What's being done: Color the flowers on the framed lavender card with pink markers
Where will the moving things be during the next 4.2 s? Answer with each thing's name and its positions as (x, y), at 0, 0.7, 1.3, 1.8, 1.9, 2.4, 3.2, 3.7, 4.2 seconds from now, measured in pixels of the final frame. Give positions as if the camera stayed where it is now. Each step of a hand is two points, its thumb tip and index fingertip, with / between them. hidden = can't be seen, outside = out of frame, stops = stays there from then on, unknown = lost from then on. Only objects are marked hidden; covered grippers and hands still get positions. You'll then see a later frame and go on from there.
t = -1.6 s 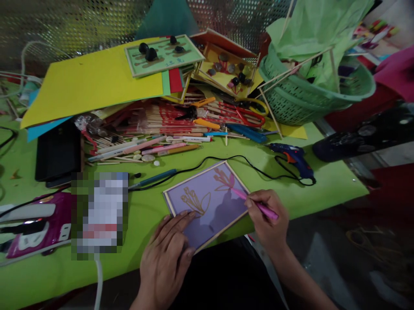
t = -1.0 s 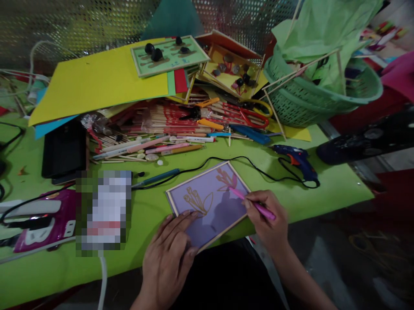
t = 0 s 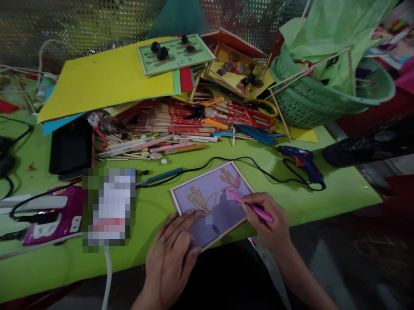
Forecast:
pink marker: (250, 206) (249, 206) (252, 205) (256, 205) (258, 206) (261, 206) (255, 206) stops
right hand: (244, 206)/(243, 204) (243, 206)/(242, 204) (245, 205)/(245, 203) (249, 205)/(251, 204) (250, 204)/(252, 204) (254, 204)/(256, 204) (247, 205)/(248, 205) (244, 207)/(244, 205) (247, 205)/(248, 204)

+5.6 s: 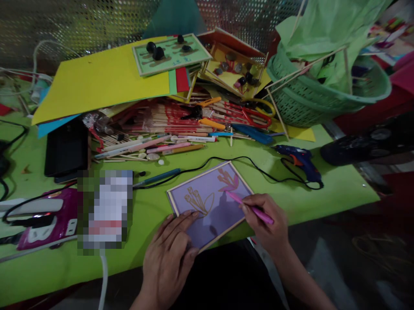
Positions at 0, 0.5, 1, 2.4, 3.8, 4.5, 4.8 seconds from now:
pink marker: (251, 208) (253, 207) (250, 206) (267, 207) (239, 159) (229, 173) (232, 174)
framed lavender card with flowers: (211, 206) (211, 206) (211, 206) (211, 206) (220, 195) (219, 201) (223, 201)
left hand: (191, 243)/(193, 248) (190, 242)/(193, 247) (190, 243)/(193, 248) (190, 243)/(192, 247) (189, 172)/(191, 165) (186, 170)/(190, 165) (187, 169)/(192, 168)
right hand: (243, 206)/(244, 206) (246, 205)/(247, 205) (244, 206)/(244, 205) (259, 203)/(261, 204) (236, 155)/(228, 157) (221, 177)/(221, 173) (225, 177)/(224, 173)

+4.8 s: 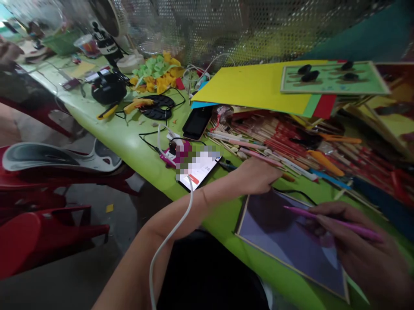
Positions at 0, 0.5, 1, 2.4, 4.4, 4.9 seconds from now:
pink marker: (333, 224) (335, 218) (323, 216) (317, 216) hidden hidden
framed lavender card with flowers: (289, 237) (289, 228) (289, 223) (286, 229) hidden hidden
left hand: (268, 180)/(272, 183) (269, 179)/(274, 175) (315, 304)/(322, 307) outside unknown
right hand: (321, 218)/(316, 215) (318, 208)/(318, 209) (307, 208)/(312, 210) (302, 209)/(306, 212) unknown

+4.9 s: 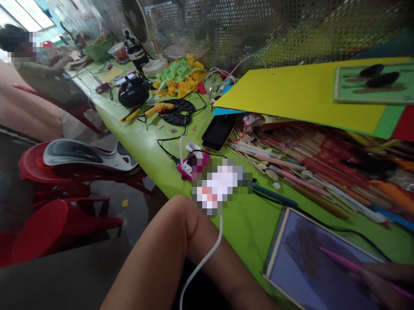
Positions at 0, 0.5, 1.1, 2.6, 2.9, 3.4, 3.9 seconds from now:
pink marker: hidden (388, 282) (392, 280) (390, 277) (385, 275) stops

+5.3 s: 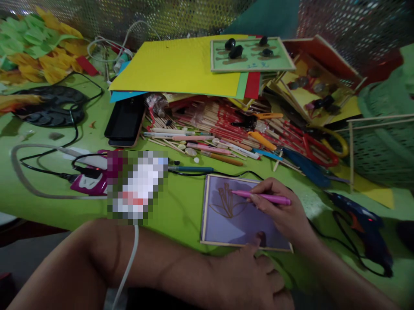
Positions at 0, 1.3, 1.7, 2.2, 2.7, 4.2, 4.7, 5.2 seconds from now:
pink marker: (261, 197) (263, 199) (262, 203) (262, 203) (262, 206) (257, 194) stops
right hand: (250, 194)/(253, 195) (251, 196)/(255, 200) (251, 200)/(254, 205) (250, 200)/(253, 204) (250, 204)/(253, 209) (245, 191)/(249, 192) stops

